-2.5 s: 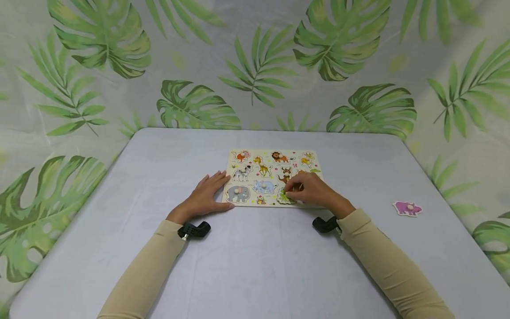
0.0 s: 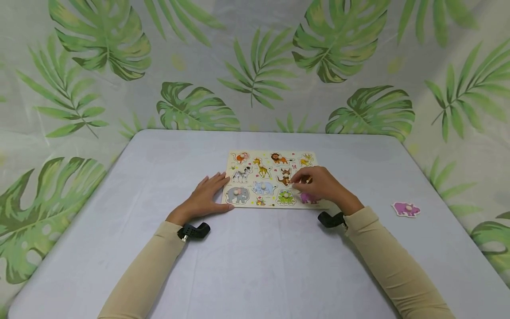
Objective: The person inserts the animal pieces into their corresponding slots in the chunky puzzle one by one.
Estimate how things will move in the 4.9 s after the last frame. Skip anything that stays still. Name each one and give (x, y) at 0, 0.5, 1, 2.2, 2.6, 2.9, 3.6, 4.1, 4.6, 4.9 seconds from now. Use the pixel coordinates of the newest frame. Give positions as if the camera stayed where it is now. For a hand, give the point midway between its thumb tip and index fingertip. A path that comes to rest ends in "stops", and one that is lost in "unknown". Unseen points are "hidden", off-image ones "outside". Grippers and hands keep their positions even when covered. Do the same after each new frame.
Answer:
right hand: (295, 184) (302, 181) (317, 183) (343, 178) (354, 180) (361, 181) (379, 189) (390, 194) (399, 196) (404, 197)

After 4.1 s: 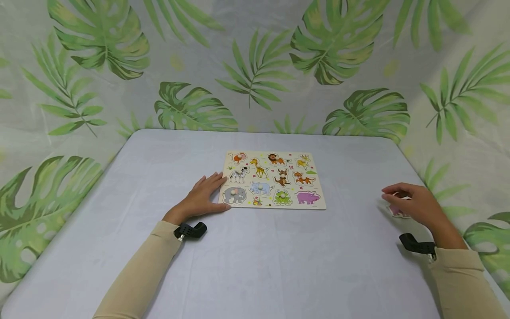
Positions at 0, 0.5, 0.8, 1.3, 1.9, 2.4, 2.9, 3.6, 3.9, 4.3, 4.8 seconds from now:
right hand: (385, 194) (393, 196) (398, 198) (404, 201) (405, 205) stops

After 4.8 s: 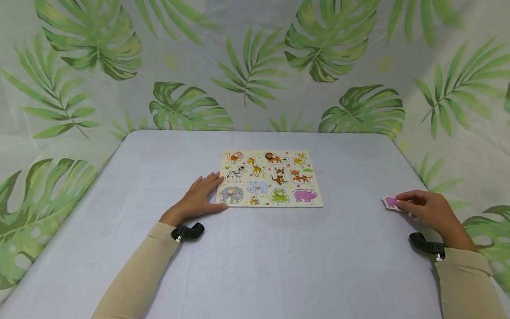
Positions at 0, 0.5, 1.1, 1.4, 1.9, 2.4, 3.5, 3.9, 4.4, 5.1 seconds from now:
purple hippo puzzle piece: (395, 204) (388, 202) (379, 201) (377, 201) (369, 197) (357, 195) (335, 187) (325, 186) (316, 189) (306, 192)
right hand: (399, 200) (392, 199) (382, 198) (380, 198) (371, 195) (360, 192) (336, 185) (327, 183) (319, 187) (308, 189)

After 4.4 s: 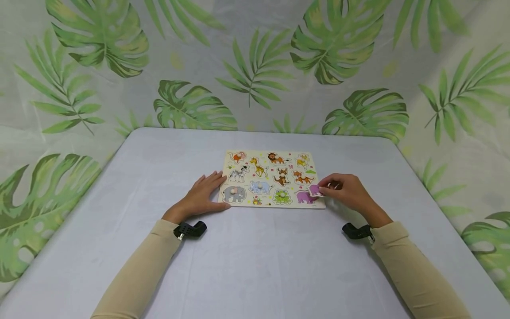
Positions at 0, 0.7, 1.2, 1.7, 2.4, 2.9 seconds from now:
purple hippo puzzle piece: (319, 191) (308, 193) stops
right hand: (322, 188) (310, 190) (309, 193) stops

